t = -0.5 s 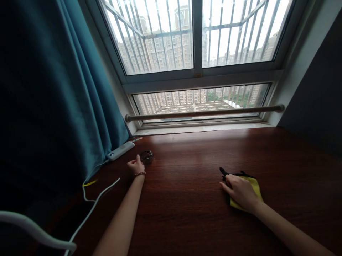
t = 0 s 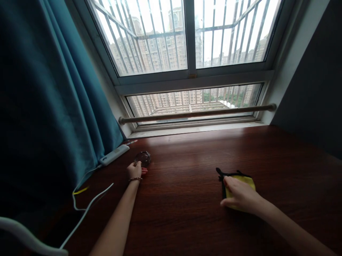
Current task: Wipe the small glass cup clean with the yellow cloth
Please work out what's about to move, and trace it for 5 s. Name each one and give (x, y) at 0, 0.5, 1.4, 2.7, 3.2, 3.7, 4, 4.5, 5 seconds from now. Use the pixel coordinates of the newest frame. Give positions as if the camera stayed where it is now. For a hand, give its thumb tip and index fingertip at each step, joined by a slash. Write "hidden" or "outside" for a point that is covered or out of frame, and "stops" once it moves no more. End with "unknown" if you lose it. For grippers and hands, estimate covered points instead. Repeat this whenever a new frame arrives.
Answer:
yellow cloth with black trim: (238, 186) (235, 194) (230, 186) (231, 192) (230, 191) (228, 194) (231, 192) stops
small glass cup: (142, 160) (180, 160) (221, 180) (222, 185) (219, 185) (224, 185) (222, 188) (222, 185) (219, 184)
left hand: (141, 159)/(144, 162) (178, 163)/(181, 164) (224, 196)/(214, 181) (231, 208)/(219, 171) (229, 204)/(222, 177) (228, 200)/(219, 172) (228, 208)/(220, 176) (228, 201)/(218, 171) (227, 202)/(221, 176)
right hand: (223, 203)/(225, 186) (226, 178)/(227, 182) (226, 178)/(223, 175) (226, 182)/(221, 179) (225, 185)/(220, 182) (225, 181)/(221, 181) (225, 187)/(219, 182) stops

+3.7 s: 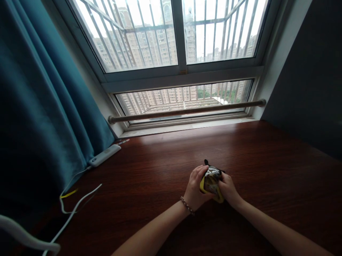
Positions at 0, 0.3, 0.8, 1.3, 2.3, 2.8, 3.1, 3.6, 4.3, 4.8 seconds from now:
left hand: (216, 195)/(208, 168) (216, 202)/(208, 172) (216, 196)/(206, 167) (215, 197)/(210, 171) (214, 197)/(209, 170) (214, 198)/(207, 168) (207, 185)/(209, 172) (214, 197)/(206, 165) (212, 194)/(203, 163) (215, 198)/(203, 166)

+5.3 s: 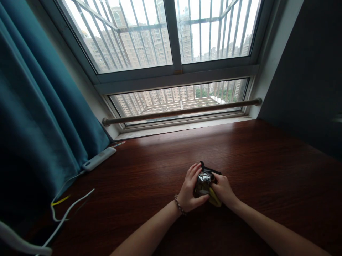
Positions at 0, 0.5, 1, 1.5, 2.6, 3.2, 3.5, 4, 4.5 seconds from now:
yellow cloth with black trim: (213, 191) (212, 189) (212, 191) (211, 185) (210, 171) stops
small glass cup: (204, 183) (202, 182) (203, 183) (194, 176) (197, 183) stops
left hand: (209, 200)/(204, 169) (211, 199)/(202, 169) (210, 208)/(202, 170) (197, 185)/(197, 167) (193, 171)/(205, 174) (194, 170)/(205, 174) (196, 172)/(205, 174) (196, 174)/(204, 176) (197, 174)/(202, 176)
right hand: (209, 181)/(206, 181) (208, 177)/(206, 180) (208, 179)/(204, 178) (215, 169)/(212, 175) (199, 194)/(199, 180) (203, 187)/(201, 194) (202, 189)/(195, 186) (203, 188)/(203, 195) (199, 190)/(197, 178)

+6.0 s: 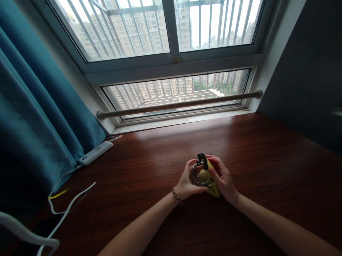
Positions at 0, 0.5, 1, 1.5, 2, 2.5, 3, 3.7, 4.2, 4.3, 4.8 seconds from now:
yellow cloth with black trim: (211, 176) (206, 173) (209, 178) (210, 179) (209, 178) (207, 169) (208, 182) (207, 174) (207, 177) stops
small glass cup: (200, 175) (188, 166) (199, 171) (196, 168) (188, 163) (194, 168) (191, 167) (187, 165) (194, 172) (193, 170) (188, 166)
left hand: (206, 189)/(199, 163) (179, 162)/(189, 160) (195, 170)/(201, 167) (195, 173)/(198, 164) (186, 160)/(192, 158) (196, 167)/(200, 163) unknown
right hand: (210, 169)/(209, 161) (204, 175)/(200, 162) (210, 166)/(206, 158) (209, 166)/(205, 162) (207, 170)/(204, 168) (206, 179)/(200, 167) (204, 170)/(199, 163) (203, 180)/(196, 167) (205, 176)/(201, 162) (204, 175)/(199, 162) (203, 180)/(198, 165)

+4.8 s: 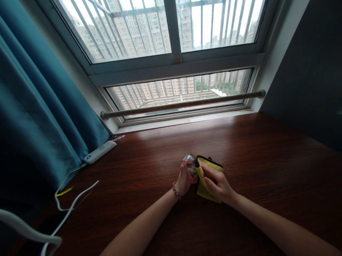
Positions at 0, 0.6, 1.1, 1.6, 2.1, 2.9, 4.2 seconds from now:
yellow cloth with black trim: (209, 178) (211, 171) (210, 181) (209, 181) (206, 175) (205, 176) (211, 181)
small glass cup: (190, 166) (209, 185) (199, 174) (191, 167) (186, 162) (192, 164) (200, 170)
left hand: (187, 160)/(198, 165) (211, 201)/(206, 171) (202, 177)/(197, 166) (186, 161)/(195, 164) (184, 160)/(191, 159) (193, 164)/(196, 161) (197, 172)/(199, 161)
right hand: (205, 180)/(200, 164) (212, 167)/(201, 169) (211, 165)/(200, 168) (211, 168)/(201, 165) (202, 185)/(196, 168) (205, 181)/(198, 168) (215, 163)/(207, 159)

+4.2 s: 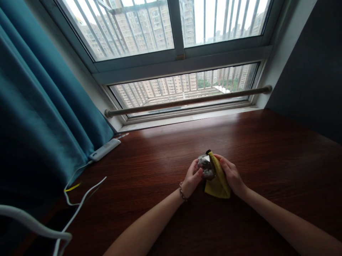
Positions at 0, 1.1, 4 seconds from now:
yellow cloth with black trim: (217, 178) (215, 180) (210, 169)
small glass cup: (206, 167) (193, 158) hidden
left hand: (203, 169)/(205, 158) (185, 154)/(200, 155) unknown
right hand: (221, 160)/(212, 156) (213, 171)/(206, 163) (212, 182)/(202, 175)

